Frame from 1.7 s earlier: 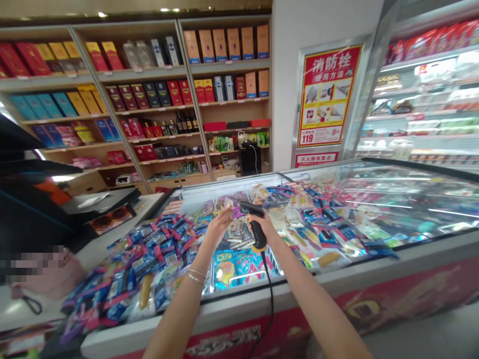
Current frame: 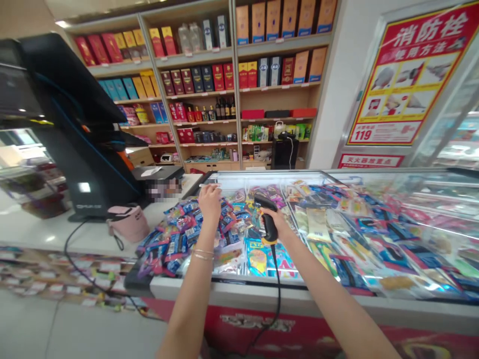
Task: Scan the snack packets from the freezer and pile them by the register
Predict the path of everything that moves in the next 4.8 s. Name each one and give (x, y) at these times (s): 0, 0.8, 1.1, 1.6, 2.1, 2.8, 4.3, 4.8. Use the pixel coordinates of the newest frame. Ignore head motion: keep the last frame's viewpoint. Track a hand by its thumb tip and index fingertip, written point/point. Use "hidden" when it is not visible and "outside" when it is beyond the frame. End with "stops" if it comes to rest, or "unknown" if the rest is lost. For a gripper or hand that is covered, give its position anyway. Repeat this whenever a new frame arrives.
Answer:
black and yellow barcode scanner: (268, 217) (257, 224) (257, 223) (257, 225) (333, 219) (401, 251) (385, 235) (305, 223)
clear packet with yellow snack: hidden hidden hidden hidden hidden (339, 240) (312, 205) (264, 205)
left hand: (217, 197)/(224, 193) (217, 205)/(216, 205) (217, 205)/(216, 205) (217, 206)/(217, 206) (239, 194)/(239, 191) (354, 245)/(328, 233) (315, 207)/(303, 193) (271, 206)/(265, 201)
right hand: (260, 209)/(265, 209) (248, 216)/(254, 214) (249, 217)/(254, 215) (249, 217)/(254, 214) (321, 209)/(324, 206) (385, 235)/(387, 238) (373, 221)/(376, 219) (296, 214)/(304, 206)

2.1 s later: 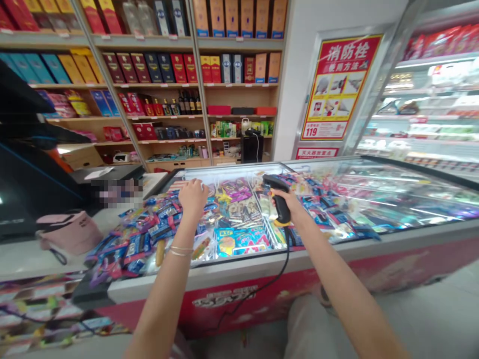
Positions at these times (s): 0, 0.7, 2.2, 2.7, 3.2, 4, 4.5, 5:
black and yellow barcode scanner: (279, 197) (324, 215) (313, 204) (262, 206) (264, 208) stops
clear packet with yellow snack: hidden (290, 215) (269, 190) (230, 195) (236, 198) stops
left hand: (203, 186)/(203, 184) (298, 217)/(282, 211) (270, 191)/(261, 181) (236, 196)/(231, 192) (242, 201)/(239, 196) stops
right hand: (270, 191)/(273, 189) (314, 205)/(317, 208) (305, 195)/(308, 194) (255, 198)/(262, 192) (256, 201)/(263, 195) stops

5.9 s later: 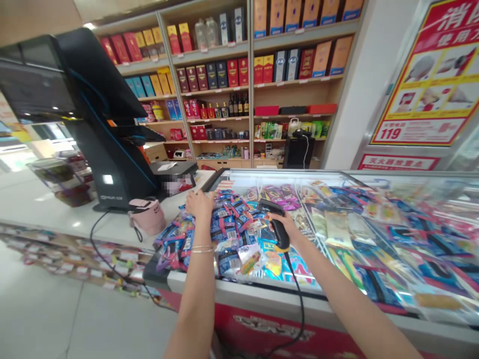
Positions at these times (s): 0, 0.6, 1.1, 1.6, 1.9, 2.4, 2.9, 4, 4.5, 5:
black and yellow barcode scanner: (276, 223) (275, 227) (324, 222) (453, 265) (449, 274) (450, 275) (423, 245) (354, 230) stops
clear packet with yellow snack: (195, 195) (192, 202) (206, 205) (206, 205) hidden hidden hidden hidden hidden hidden
blue and pink snack packet: hidden hidden hidden hidden (377, 272) (376, 279) (322, 211) (308, 204) stops
left hand: (212, 193)/(203, 192) (214, 198)/(203, 197) (235, 187)/(229, 184) (350, 221)/(342, 217) (390, 257)/(374, 258) (383, 268)/(375, 272) (312, 201)/(312, 205) (310, 210)/(308, 201) stops
right hand: (268, 215)/(271, 212) (265, 218)/(268, 215) (313, 212)/(318, 208) (430, 245)/(433, 241) (435, 255)/(439, 256) (437, 257)/(441, 257) (407, 229)/(415, 227) (344, 220)/(353, 212) stops

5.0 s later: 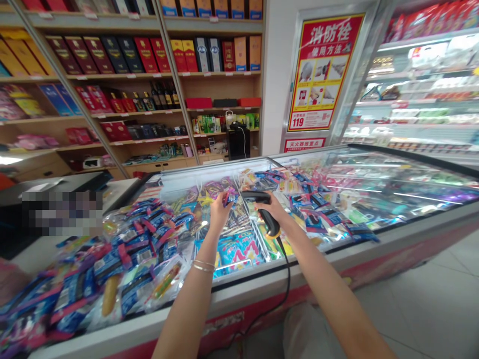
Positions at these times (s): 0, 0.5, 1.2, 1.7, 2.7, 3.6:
black and yellow barcode scanner: (263, 210) (254, 209) (184, 236) (187, 232) (190, 229) (242, 209)
blue and pink snack packet: (229, 198) (205, 192) (107, 224) (109, 227) (108, 224) hidden
left hand: (231, 203)/(229, 195) (209, 197)/(207, 188) (114, 213)/(106, 212) (117, 219)/(113, 216) (115, 219)/(110, 216) (149, 202)/(145, 198)
right hand: (254, 205)/(262, 197) (244, 202)/(251, 195) (170, 230)/(177, 225) (175, 227)/(180, 225) (180, 222)/(180, 225) (231, 202)/(234, 206)

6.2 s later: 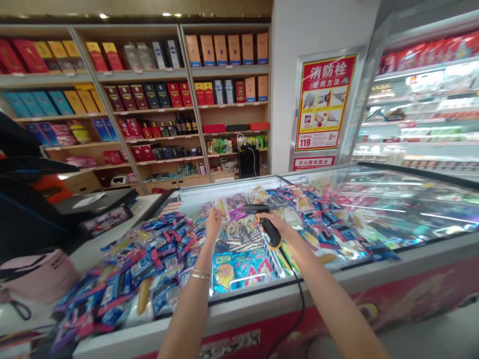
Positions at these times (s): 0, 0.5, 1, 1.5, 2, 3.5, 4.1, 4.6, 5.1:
black and yellow barcode scanner: (265, 222) (259, 230) (260, 230) (261, 227) (220, 225) (251, 211) (336, 215) (337, 218) (332, 214)
clear packet with yellow snack stick: (222, 208) (217, 210) (218, 209) (215, 203) (153, 213) hidden hidden hidden hidden
small clear packet with yellow snack: hidden hidden hidden hidden hidden hidden (303, 201) (303, 200) (282, 201)
left hand: (222, 212)/(220, 212) (218, 213)/(217, 213) (219, 213)/(217, 214) (216, 209)/(214, 210) (153, 212)/(148, 213) (187, 197)/(185, 195) (295, 201)/(291, 201) (307, 209)/(297, 205) (286, 210)/(279, 206)
right hand: (257, 215)/(259, 218) (251, 224)/(251, 228) (251, 224)/(253, 230) (252, 220)/(253, 225) (212, 218)/(214, 223) (244, 204)/(243, 206) (329, 206)/(328, 208) (329, 208)/(329, 211) (324, 205)/(324, 208)

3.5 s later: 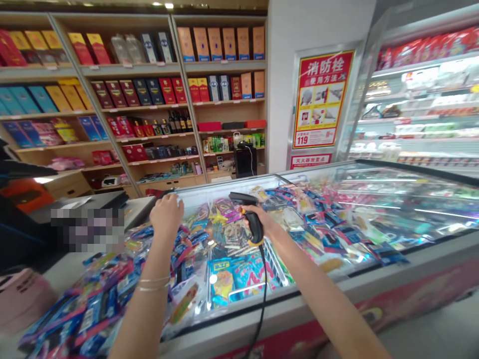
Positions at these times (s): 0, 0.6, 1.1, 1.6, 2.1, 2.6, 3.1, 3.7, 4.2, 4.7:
black and yellow barcode scanner: (251, 215) (341, 217) (341, 219) (336, 216) (271, 214) (256, 229) (258, 228) (259, 230) (241, 228) (211, 245)
small clear packet with yellow snack: hidden (304, 201) (304, 201) (283, 202) (229, 213) (224, 218) (229, 219) (229, 220) (183, 216) (136, 235)
left hand: (180, 202)/(179, 199) (296, 202)/(291, 201) (309, 209)/(297, 206) (287, 212)/(280, 207) (235, 223)/(228, 215) (227, 228)/(224, 221) (231, 231)/(227, 224) (230, 232)/(227, 225) (194, 218)/(191, 217) (148, 229)/(135, 228)
right hand: (243, 209)/(242, 211) (333, 208)/(332, 209) (333, 209)/(332, 212) (328, 206)/(328, 210) (266, 205)/(265, 209) (249, 220)/(249, 228) (251, 218)/(253, 225) (252, 219)/(253, 225) (233, 217)/(232, 224) (203, 233)/(202, 240)

